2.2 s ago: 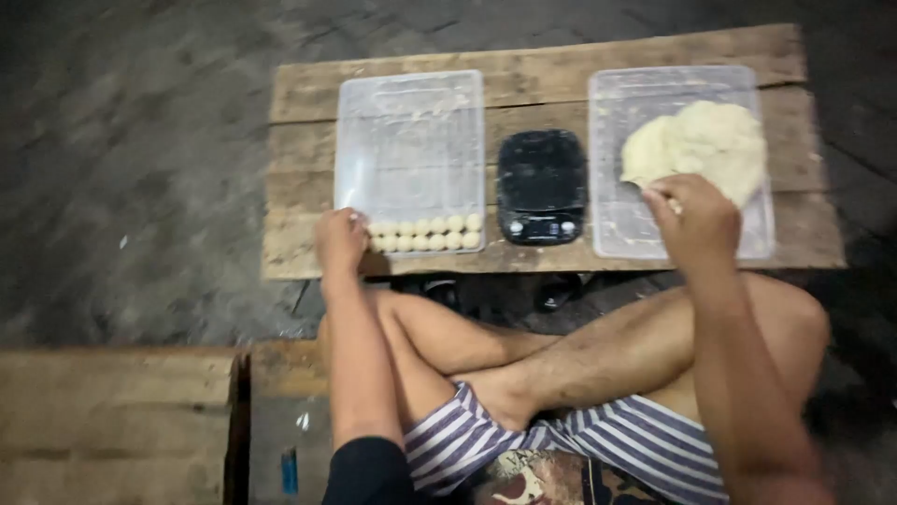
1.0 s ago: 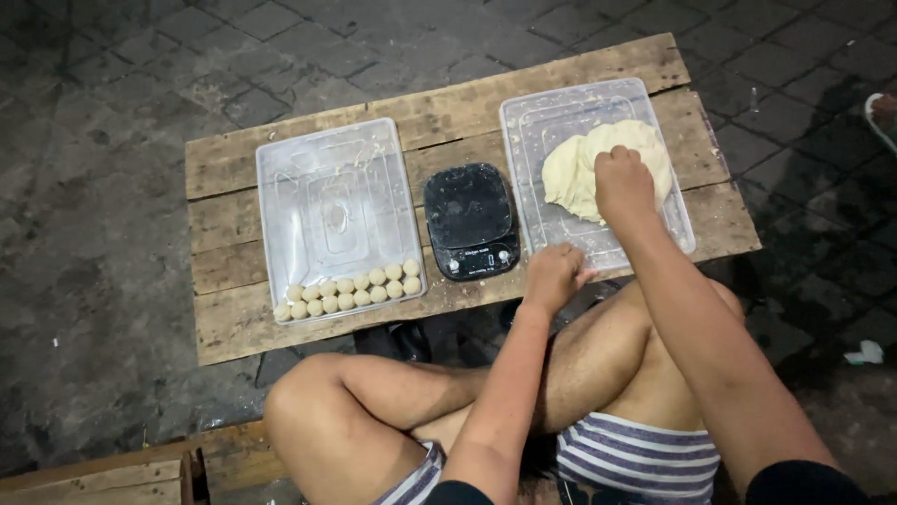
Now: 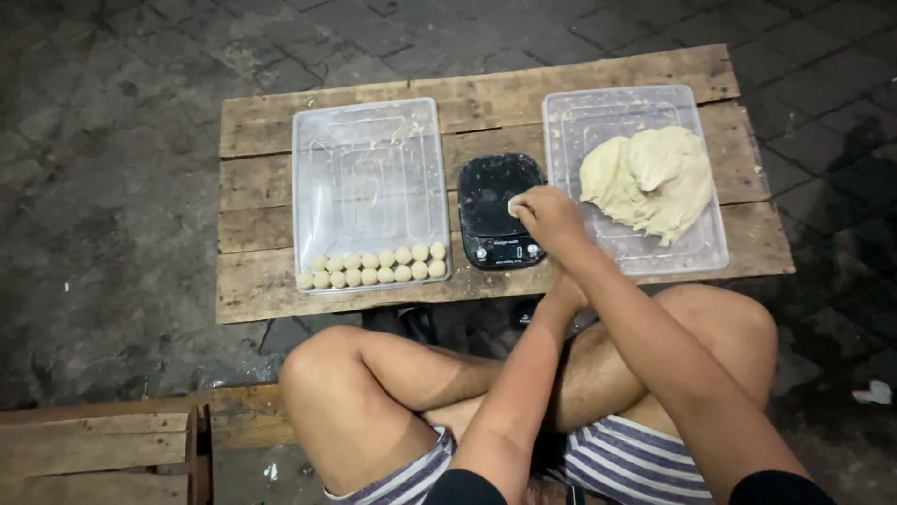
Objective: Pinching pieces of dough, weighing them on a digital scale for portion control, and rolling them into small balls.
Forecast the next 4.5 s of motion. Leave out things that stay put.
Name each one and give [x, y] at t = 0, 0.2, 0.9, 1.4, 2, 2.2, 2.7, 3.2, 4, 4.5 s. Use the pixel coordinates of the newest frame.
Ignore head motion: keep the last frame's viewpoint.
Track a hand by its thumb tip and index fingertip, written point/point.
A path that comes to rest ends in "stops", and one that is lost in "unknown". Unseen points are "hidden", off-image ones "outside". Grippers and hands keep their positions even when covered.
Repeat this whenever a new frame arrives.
left hand: [606, 263]/[595, 257] [604, 271]/[594, 261] [616, 275]/[601, 272] [618, 275]/[603, 273] [606, 266]/[592, 271] [611, 268]/[598, 274] stops
right hand: [512, 207]/[511, 202] [508, 212]/[513, 199] [647, 186]/[659, 180] [615, 212]/[617, 209] [516, 204]/[522, 197] [520, 196]/[521, 198] [624, 185]/[636, 158] [641, 182]/[655, 179] [511, 201]/[516, 204] [524, 199]/[526, 201]

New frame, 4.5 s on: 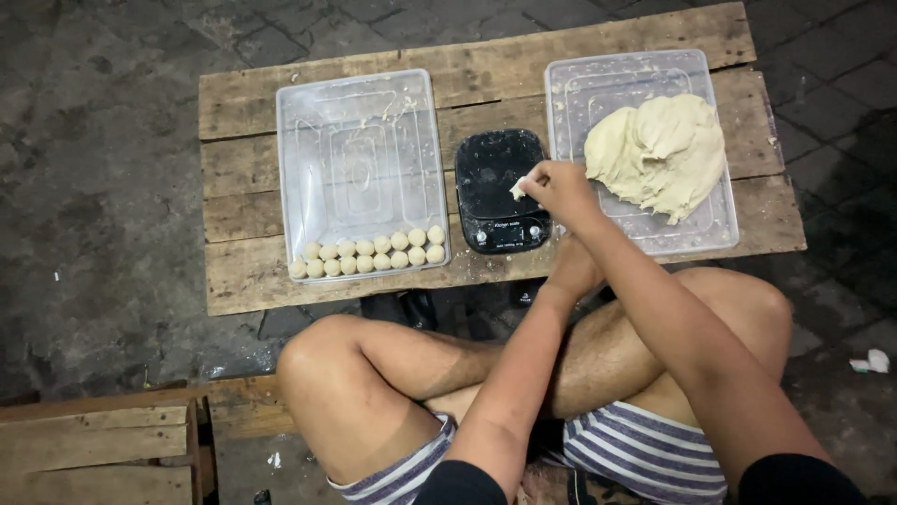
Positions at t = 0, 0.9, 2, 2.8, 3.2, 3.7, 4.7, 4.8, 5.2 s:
right hand: [526, 181]/[528, 183] [655, 153]/[662, 150] [535, 166]/[554, 164] [646, 159]/[654, 162] [558, 178]/[553, 187] [529, 177]/[533, 175] [644, 165]/[649, 167] [628, 175]/[638, 180] [546, 173]/[546, 186]

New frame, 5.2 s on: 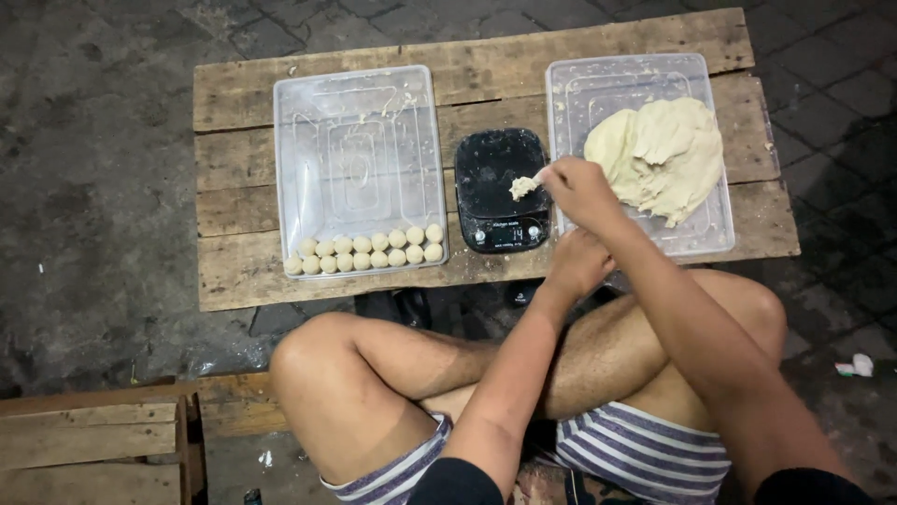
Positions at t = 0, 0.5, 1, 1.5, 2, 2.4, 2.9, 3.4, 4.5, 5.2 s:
left hand: [617, 257]/[605, 257] [623, 259]/[609, 255] [623, 263]/[611, 256] [624, 261]/[611, 258] [605, 280]/[600, 270] [549, 245]/[546, 246] [525, 186]/[527, 188] [513, 189]/[516, 181] [511, 301]/[510, 299] [506, 317]/[512, 298]
right hand: [548, 174]/[548, 186] [572, 165]/[584, 149] [645, 155]/[655, 156] [588, 175]/[592, 168] [543, 192]/[541, 178] [537, 181]/[534, 166] [537, 190]/[544, 192] [652, 154]/[657, 162] [515, 192]/[530, 166] [524, 186]/[514, 171]

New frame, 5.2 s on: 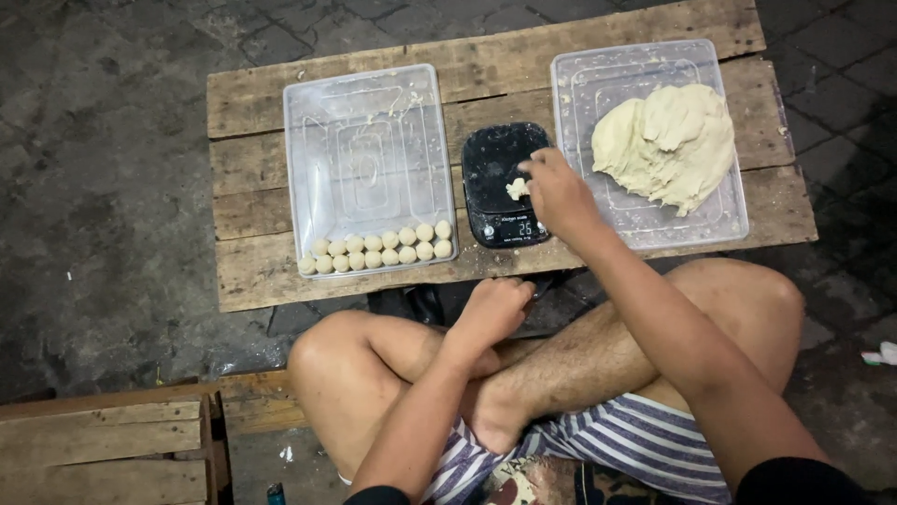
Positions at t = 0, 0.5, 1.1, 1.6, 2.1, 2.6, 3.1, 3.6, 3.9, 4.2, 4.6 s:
small dough portion: [517, 188] [517, 188] [517, 190] [505, 265] hidden hidden hidden hidden hidden hidden hidden
left hand: [519, 314]/[524, 295] [520, 318]/[524, 297] [513, 323]/[515, 299] [463, 239]/[511, 234] [540, 307]/[528, 272] [490, 315]/[523, 279] [513, 297]/[515, 277] [492, 359]/[479, 308] [487, 351]/[480, 303] [479, 348]/[474, 292] [451, 270]/[463, 278]
right hand: [532, 184]/[522, 169] [551, 165]/[540, 154] [515, 195]/[515, 171] [515, 252]/[517, 225] [557, 329]/[556, 241] [512, 399]/[507, 291] [509, 322]/[526, 244] [502, 312]/[520, 236] [488, 300]/[500, 247] [486, 310]/[490, 260] [488, 279]/[502, 279]

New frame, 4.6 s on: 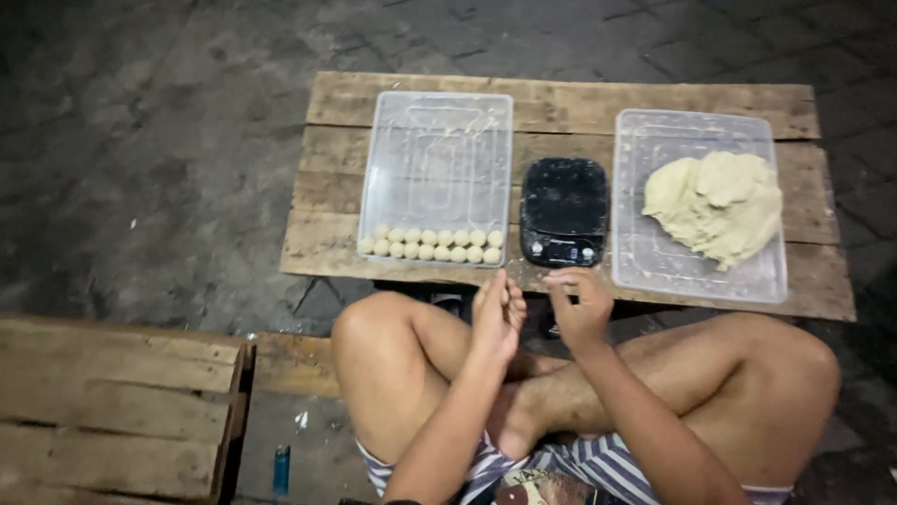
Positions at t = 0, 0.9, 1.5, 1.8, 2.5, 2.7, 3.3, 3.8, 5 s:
small dough portion: hidden hidden hidden hidden hidden [672, 247] [577, 211] stops
left hand: [500, 271]/[509, 282] [362, 223]/[367, 216] [424, 215]/[423, 222] [518, 262]/[504, 267] [676, 295]/[669, 280] [679, 291]/[671, 282] [664, 282]/[659, 275] [671, 291]/[661, 284] [669, 283]/[659, 282]
right hand: [539, 279]/[551, 282] [526, 283]/[522, 289] [630, 238]/[634, 257] [755, 197]/[778, 202] [717, 223]/[720, 225] [678, 255]/[677, 246] [581, 207]/[586, 198] [694, 193]/[716, 174] [599, 203]/[593, 185]

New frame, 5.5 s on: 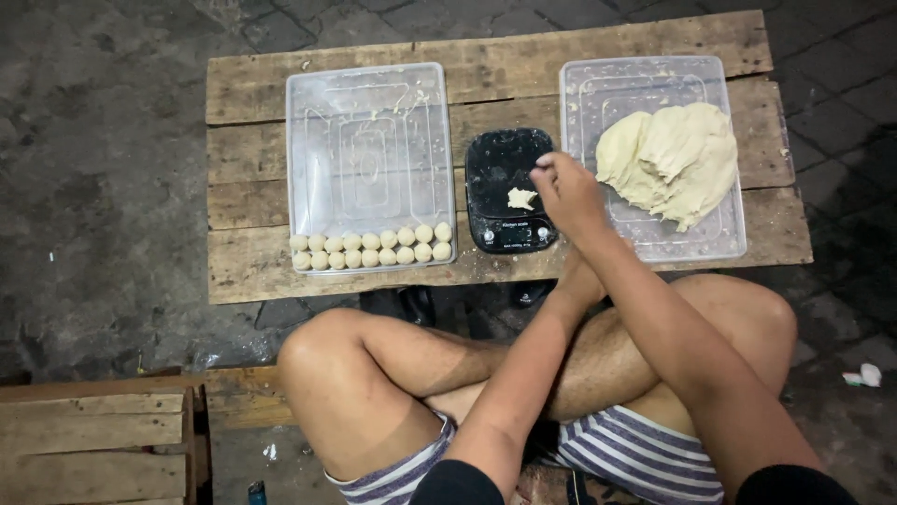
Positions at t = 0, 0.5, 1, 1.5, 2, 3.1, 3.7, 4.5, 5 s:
small dough portion: [521, 199] [530, 174] [524, 181] stops
right hand: [531, 177]/[537, 164] [523, 190]/[531, 171] [621, 161]/[651, 120] [676, 172]/[676, 170] [667, 156]/[671, 152] [639, 162]/[645, 145] [666, 180]/[668, 185] [527, 177]/[534, 170] [663, 181]/[664, 159]

